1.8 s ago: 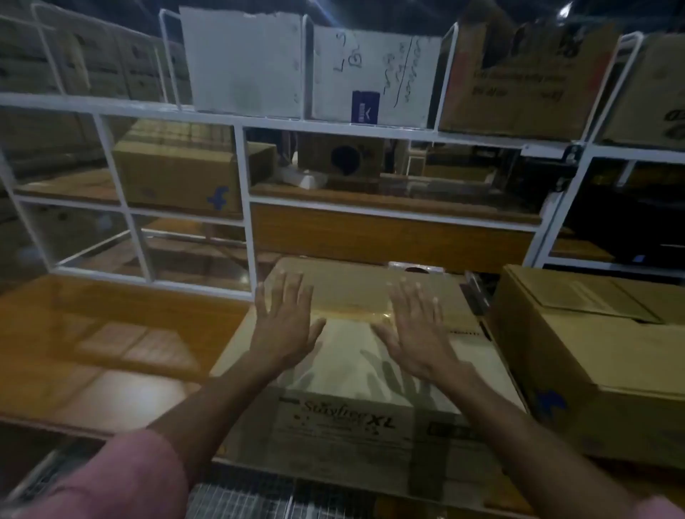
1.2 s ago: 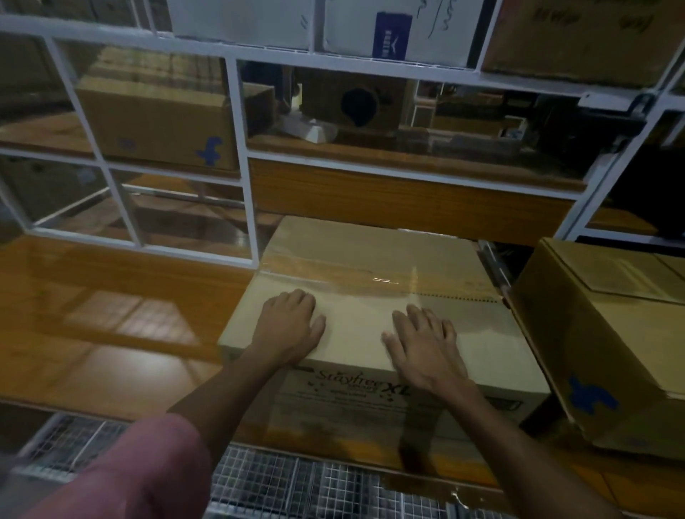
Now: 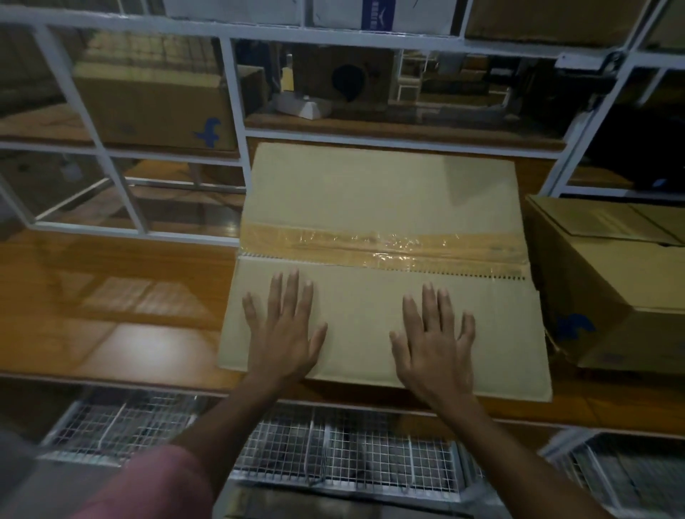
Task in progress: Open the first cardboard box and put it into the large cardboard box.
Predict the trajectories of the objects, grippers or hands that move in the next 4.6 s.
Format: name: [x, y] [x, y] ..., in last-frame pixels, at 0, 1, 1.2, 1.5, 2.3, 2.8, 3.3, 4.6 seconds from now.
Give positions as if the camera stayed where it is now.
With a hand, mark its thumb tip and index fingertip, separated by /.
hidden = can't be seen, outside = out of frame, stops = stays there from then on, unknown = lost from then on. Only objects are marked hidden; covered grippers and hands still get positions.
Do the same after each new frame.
large brown Stayfree cardboard box: [383, 268] [359, 230] [363, 240] [362, 254] [367, 268] [374, 275] [381, 284] [357, 301]
left hand: [323, 324]/[304, 282] [312, 318]/[297, 276] [309, 338]/[296, 292] [317, 289]/[306, 246] [324, 185]/[305, 200] [313, 222]/[307, 211] [306, 292]/[294, 244] [317, 286]/[304, 283]
right hand: [397, 333]/[412, 298] [362, 296]/[371, 263] [361, 284]/[370, 247] [370, 298]/[373, 269] [428, 193]/[436, 193] [439, 231]/[450, 209] [442, 303]/[458, 265] [395, 290]/[400, 277]

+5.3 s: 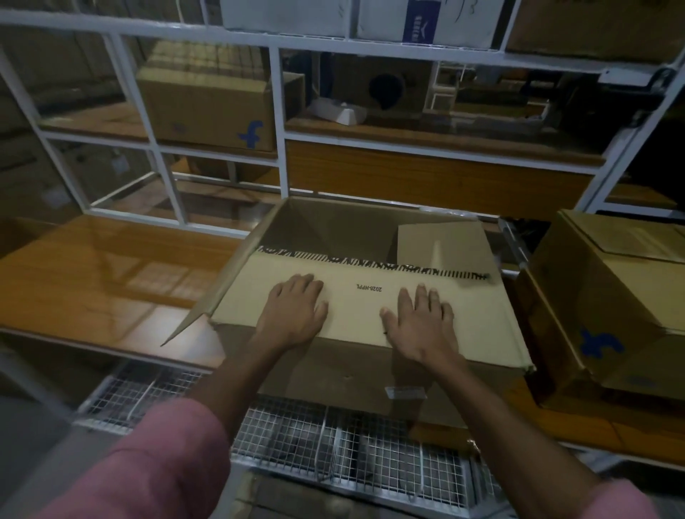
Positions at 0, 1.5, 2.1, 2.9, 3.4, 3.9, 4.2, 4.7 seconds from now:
large brown Stayfree cardboard box: [369, 310] [371, 298] [371, 306] [360, 333] [348, 308] [321, 311] [319, 313] [326, 312]
left hand: [322, 300]/[318, 283] [253, 266]/[254, 256] [330, 179]/[310, 197] [354, 344]/[346, 323] [328, 341]/[327, 323] [286, 346]/[287, 330] [330, 352]/[319, 338] [331, 349]/[324, 334]
right hand: [387, 306]/[405, 287] [342, 254]/[356, 246] [392, 196]/[394, 214] [365, 360]/[371, 348] [375, 356]/[366, 327] [353, 360]/[361, 346] [353, 360]/[360, 345] [439, 323]/[462, 291]

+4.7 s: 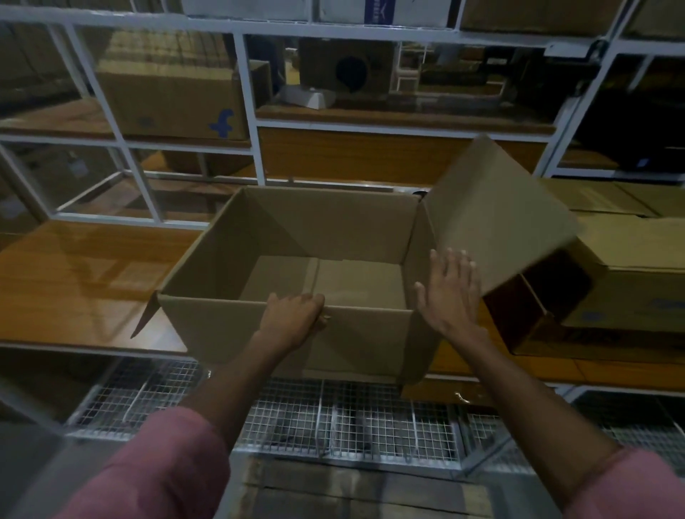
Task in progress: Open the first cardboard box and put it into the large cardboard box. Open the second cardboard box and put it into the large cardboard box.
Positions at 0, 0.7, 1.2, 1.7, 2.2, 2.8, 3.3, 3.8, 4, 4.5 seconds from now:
large brown Stayfree cardboard box: [316, 284] [319, 288] [330, 289] [332, 283] [334, 273] [305, 268] stops
yellow-brown Flipkart cardboard box: [621, 251] [621, 251] [621, 251] [621, 251] [621, 251] [621, 251] [621, 251] outside outside outside
left hand: [324, 317]/[316, 304] [339, 324]/[328, 310] [343, 323]/[337, 317] [343, 314]/[336, 312] [349, 307]/[337, 302] [504, 253]/[485, 219] [612, 214]/[581, 192] [596, 201]/[563, 186] [588, 200]/[554, 186] [619, 164]/[599, 130]
right hand: [419, 282]/[437, 252] [455, 303]/[449, 281] [434, 337]/[450, 328] [434, 324]/[450, 317] [431, 317]/[445, 304] [513, 242]/[530, 214] [663, 220]/[676, 202] [682, 206]/[681, 201] [672, 200]/[668, 196] outside

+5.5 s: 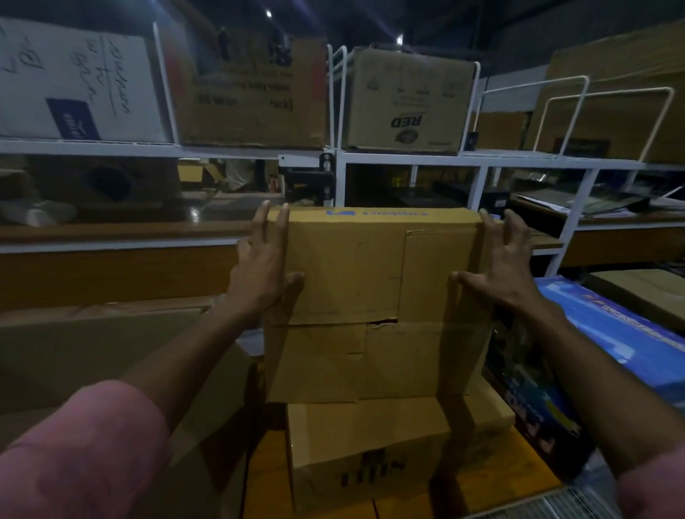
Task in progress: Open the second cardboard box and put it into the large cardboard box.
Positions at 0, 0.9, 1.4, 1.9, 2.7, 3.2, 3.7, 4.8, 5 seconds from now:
yellow-brown Flipkart cardboard box: [377, 305] [397, 297] [389, 372] [384, 363] [382, 360] [383, 367] [398, 397] [386, 388] [385, 386]
left hand: [305, 275]/[286, 205] [300, 322]/[276, 322] [320, 421]/[304, 378] [372, 435]/[364, 397] [317, 360]/[300, 353] [322, 331]/[306, 307] [345, 313]/[334, 323] [383, 405]/[374, 398] [443, 404]/[423, 397]
right hand: [453, 273]/[484, 211] [493, 319]/[515, 327] [442, 391]/[455, 361] [409, 371]/[411, 372] [367, 359]/[365, 345] [363, 298]/[370, 304] [395, 318]/[394, 327] [403, 361]/[419, 331] [445, 345]/[468, 320]

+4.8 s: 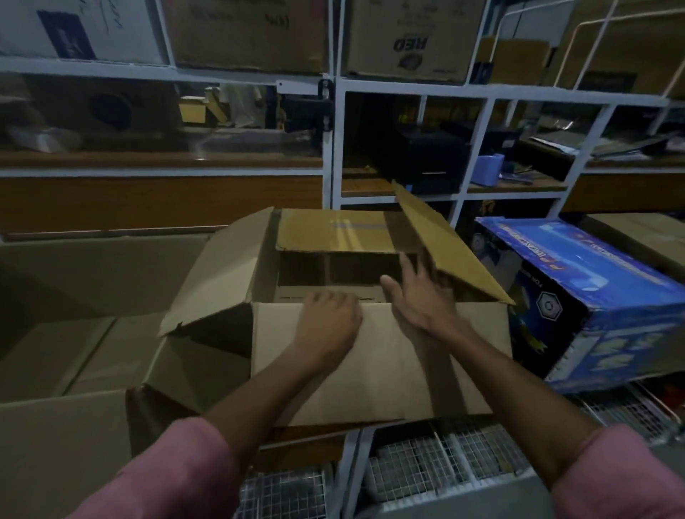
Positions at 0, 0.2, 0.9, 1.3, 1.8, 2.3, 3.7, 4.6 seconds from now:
yellow-brown Flipkart cardboard box: [369, 300] [370, 300] [368, 299] [354, 304] [359, 310] [362, 281] [356, 315] [365, 285]
left hand: [363, 307]/[356, 305] [416, 309]/[400, 306] [389, 319]/[376, 311] [383, 328]/[376, 322] [362, 303]/[351, 299] [356, 223]/[340, 195] [305, 361]/[283, 323] [301, 352]/[291, 304]
right hand: [384, 274]/[402, 252] [424, 264]/[450, 245] [403, 301]/[414, 320] [399, 319]/[413, 331] [373, 307]/[371, 295] [362, 224]/[368, 197] [424, 354]/[437, 322] [442, 346]/[469, 308]

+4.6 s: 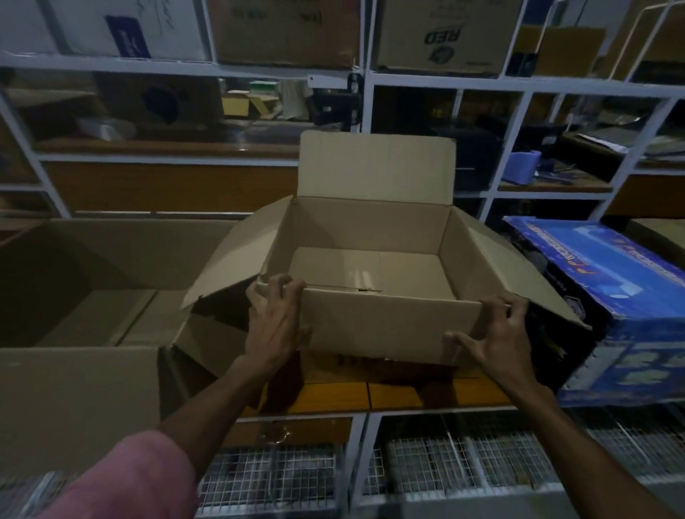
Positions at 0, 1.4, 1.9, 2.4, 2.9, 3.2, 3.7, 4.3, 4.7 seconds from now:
yellow-brown Flipkart cardboard box: [375, 273] outside [3, 255] [14, 260] [13, 257] [10, 260] [27, 291] outside outside
left hand: [311, 330]/[304, 284] outside outside outside outside outside outside outside outside
right hand: [448, 338]/[478, 303] [63, 273]/[97, 235] [89, 286]/[128, 248] [89, 279]/[124, 245] [81, 260]/[124, 227] [87, 263]/[123, 223] [80, 320]/[112, 316] [49, 322]/[81, 326] [33, 306]/[67, 329]

